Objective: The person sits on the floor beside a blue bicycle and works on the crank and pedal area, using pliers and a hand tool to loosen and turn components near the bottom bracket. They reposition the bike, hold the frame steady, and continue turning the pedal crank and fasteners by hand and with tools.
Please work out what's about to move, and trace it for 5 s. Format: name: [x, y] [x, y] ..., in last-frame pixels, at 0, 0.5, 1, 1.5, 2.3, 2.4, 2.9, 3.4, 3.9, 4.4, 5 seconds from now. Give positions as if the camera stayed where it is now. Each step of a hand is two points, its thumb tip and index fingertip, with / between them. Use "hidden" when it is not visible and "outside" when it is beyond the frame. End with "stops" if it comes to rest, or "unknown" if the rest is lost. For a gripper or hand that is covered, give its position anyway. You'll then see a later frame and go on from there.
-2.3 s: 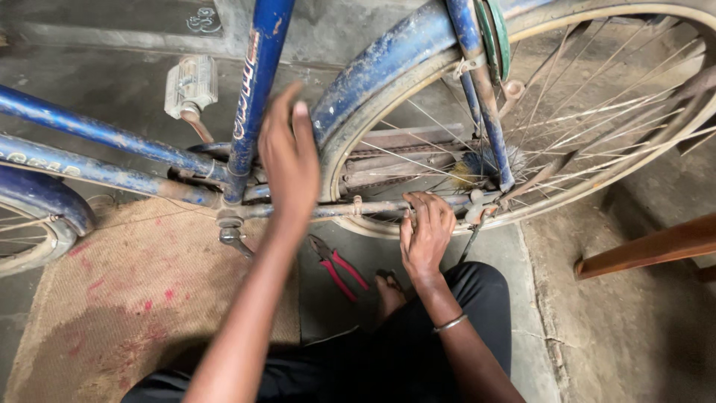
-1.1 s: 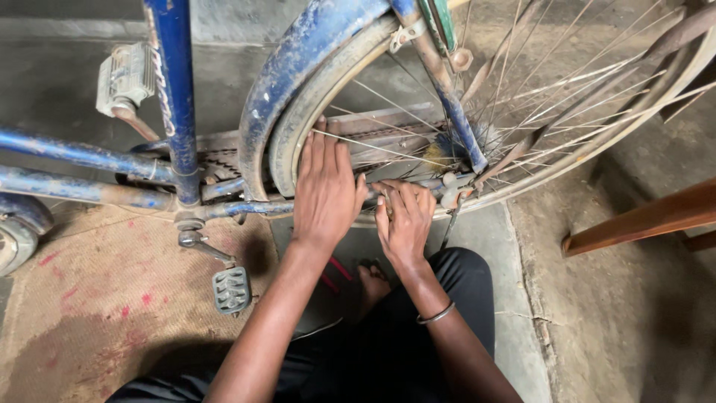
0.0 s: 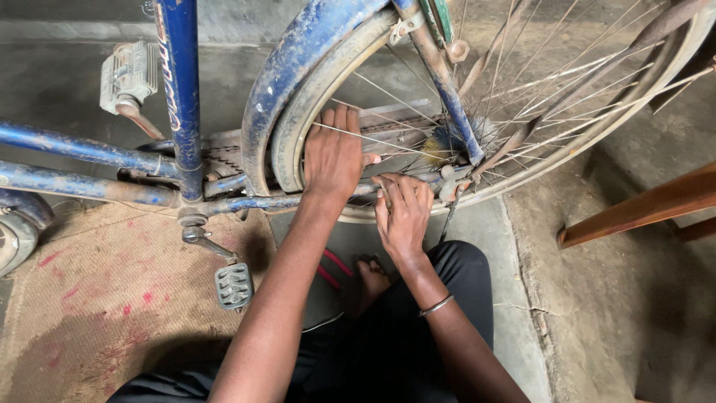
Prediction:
yellow-handled screwdriver: [386, 193] [387, 193] [404, 187] [419, 182] [435, 177] [437, 179] [442, 179] [429, 177] [396, 195] [360, 235] [400, 212]
left hand: [377, 161]/[353, 115] [379, 162]/[352, 116] [360, 156]/[355, 116] [136, 186]/[129, 179] [164, 174]/[156, 161] [170, 169]/[157, 164] [168, 187]/[169, 176] [149, 221]/[158, 232] [237, 256]/[220, 244] [328, 289]/[313, 280] [338, 254]/[331, 244]
right hand: [381, 195]/[377, 178] [382, 193]/[378, 178] [397, 187]/[394, 174] [405, 176]/[402, 172] [427, 181]/[420, 179] [429, 182]/[423, 181] [435, 183]/[428, 180] [422, 180]/[414, 171] [387, 188]/[387, 188] [356, 242]/[354, 239] [399, 210]/[410, 226]

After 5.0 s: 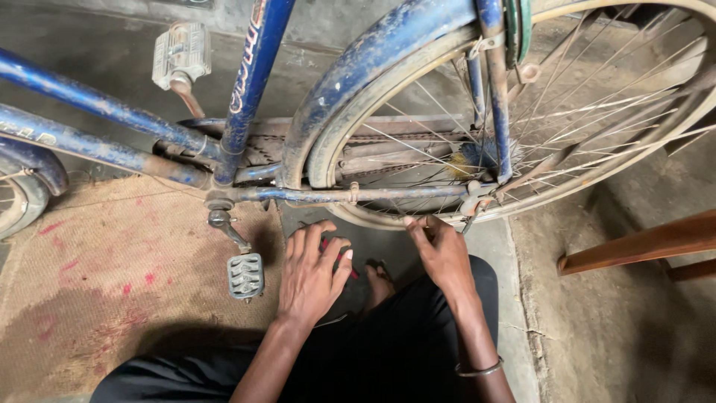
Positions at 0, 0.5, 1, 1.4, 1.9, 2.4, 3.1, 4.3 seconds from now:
yellow-handled screwdriver: [412, 222] [412, 174] [388, 180] [388, 183] [389, 184] [392, 182] [395, 169] [331, 218]
grey bicycle pedal with crank arm: [245, 275] [245, 275] [245, 275] [245, 275] [245, 275] [245, 275] [249, 275] [258, 265]
left hand: [348, 256]/[343, 245] [301, 193]/[276, 146] [329, 157]/[292, 104] [326, 156]/[295, 126] [324, 159]/[294, 104] [300, 248]/[283, 216] [297, 261]/[277, 235] [282, 258]/[269, 240]
right hand: [412, 220]/[419, 237] [416, 177]/[411, 183] [393, 180]/[399, 189] [390, 181]/[398, 192] [392, 181]/[399, 192] [397, 183]/[401, 192] [390, 173]/[400, 173] [333, 228]/[329, 209]

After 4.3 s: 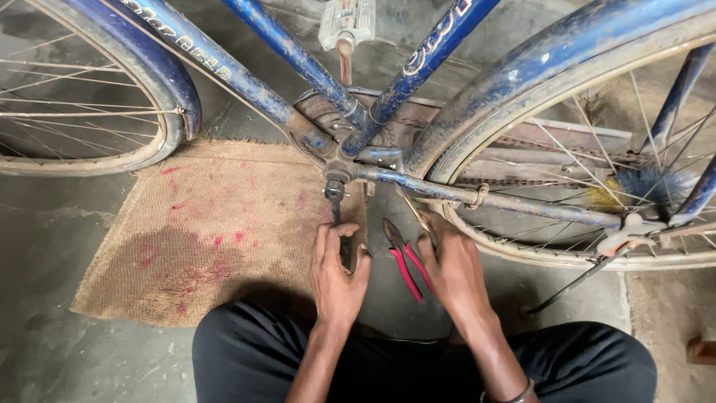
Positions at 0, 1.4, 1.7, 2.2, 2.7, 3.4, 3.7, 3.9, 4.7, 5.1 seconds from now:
yellow-handled screwdriver: [423, 222] [432, 196] [415, 178] [416, 176] [410, 177] [409, 184] [414, 184] [413, 182] [416, 187] [424, 206]
left hand: [361, 249]/[354, 228] [362, 215]/[366, 163] [362, 218]/[363, 162] stops
right hand: [424, 232]/[422, 212] [421, 192]/[430, 177] [411, 180]/[419, 164] [408, 179]/[419, 164] [401, 179]/[410, 162] [401, 186]/[409, 170] [406, 187]/[415, 172] [405, 187]/[414, 172] [408, 190]/[418, 173] [421, 213]/[431, 194]

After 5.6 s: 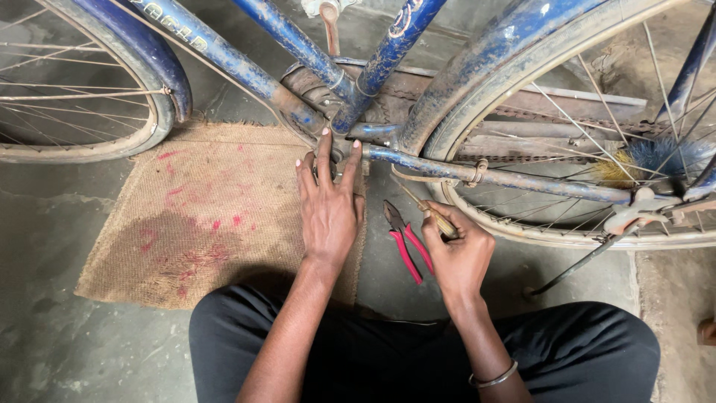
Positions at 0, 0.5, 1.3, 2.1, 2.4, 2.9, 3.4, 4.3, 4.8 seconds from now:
yellow-handled screwdriver: [432, 214] [438, 212] [425, 197] [421, 198] [421, 198] [417, 188] [419, 180] [433, 172] [436, 177]
right hand: [431, 215]/[434, 200] [437, 212]/[439, 200] [428, 204]/[427, 194] [420, 203]/[425, 191] [420, 205]/[425, 192] [416, 196]/[423, 184] [414, 188]/[426, 174] [428, 185]/[440, 164] [432, 186]/[442, 166]

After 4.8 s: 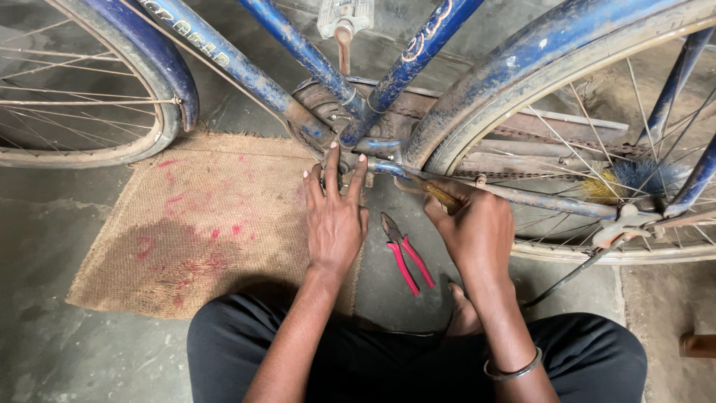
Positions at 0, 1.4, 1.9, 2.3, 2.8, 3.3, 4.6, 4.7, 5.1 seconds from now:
yellow-handled screwdriver: [434, 191] [434, 187] [432, 187] [435, 190] [412, 213] [495, 214] [437, 249] [448, 250] [515, 238]
left hand: [360, 213]/[361, 157] [358, 213]/[359, 158] [356, 215]/[355, 160] [355, 214]/[354, 158] [355, 215]/[354, 158] [355, 214]/[355, 158] [345, 214]/[349, 159] [345, 214]/[347, 158] [341, 215]/[341, 161]
right hand: [430, 200]/[440, 182] [429, 201]/[436, 179] [430, 202]/[433, 178] [426, 200]/[431, 178] [409, 219]/[409, 197] [488, 222]/[500, 207] [441, 256]/[432, 264] [452, 258]/[443, 267] [514, 241]/[517, 247]

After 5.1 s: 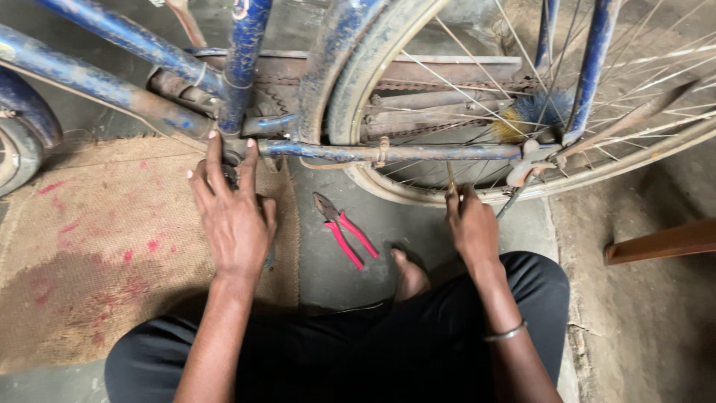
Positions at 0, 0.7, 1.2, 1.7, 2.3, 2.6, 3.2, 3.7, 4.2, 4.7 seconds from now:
yellow-handled screwdriver: [452, 188] [434, 194] [393, 217] [384, 242] [384, 248] [377, 250] [374, 251] [375, 240] [367, 206] outside
grey bicycle pedal with crank arm: [266, 249] [266, 249] [273, 241] [279, 236] [221, 229] [126, 206] [171, 125] [174, 124] [174, 117] [197, 105]
left hand: [270, 205]/[252, 147] [270, 207]/[250, 145] [277, 203]/[260, 141] [305, 238]/[264, 231] [250, 241]/[192, 219] [167, 224]/[84, 198] [220, 166]/[135, 125] [235, 141]/[143, 126] [221, 128]/[140, 131] [230, 111]/[157, 114]
right hand: [451, 191]/[456, 197] [432, 194]/[427, 204] [399, 227]/[393, 235] [380, 246]/[388, 256] [379, 252]/[384, 257] [372, 255]/[378, 261] [369, 254]/[377, 261] [370, 245]/[373, 250] [353, 204]/[355, 210] outside

